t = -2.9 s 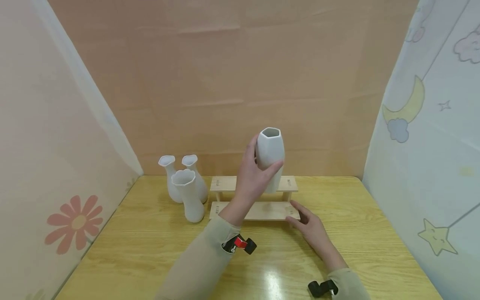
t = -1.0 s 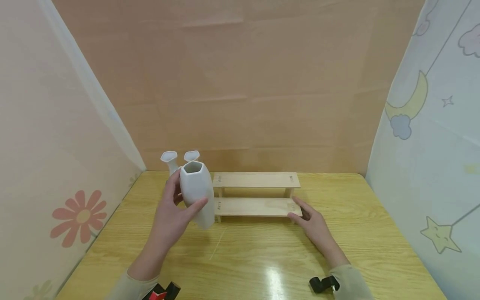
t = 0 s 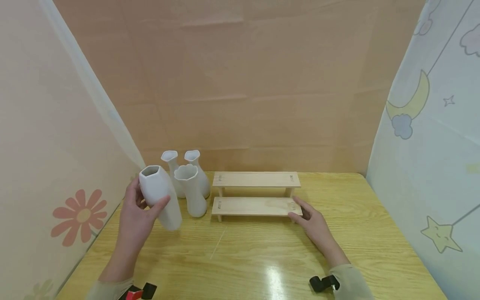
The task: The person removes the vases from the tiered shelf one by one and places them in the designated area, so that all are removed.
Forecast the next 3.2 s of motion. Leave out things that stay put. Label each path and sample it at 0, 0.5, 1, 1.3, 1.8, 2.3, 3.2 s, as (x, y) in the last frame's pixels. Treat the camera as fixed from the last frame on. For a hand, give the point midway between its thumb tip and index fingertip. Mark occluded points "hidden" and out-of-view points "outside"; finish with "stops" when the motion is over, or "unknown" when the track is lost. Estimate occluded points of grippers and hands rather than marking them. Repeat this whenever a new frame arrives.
white faceted vase with pentagonal opening: (161, 197) (159, 190) (163, 188) stops

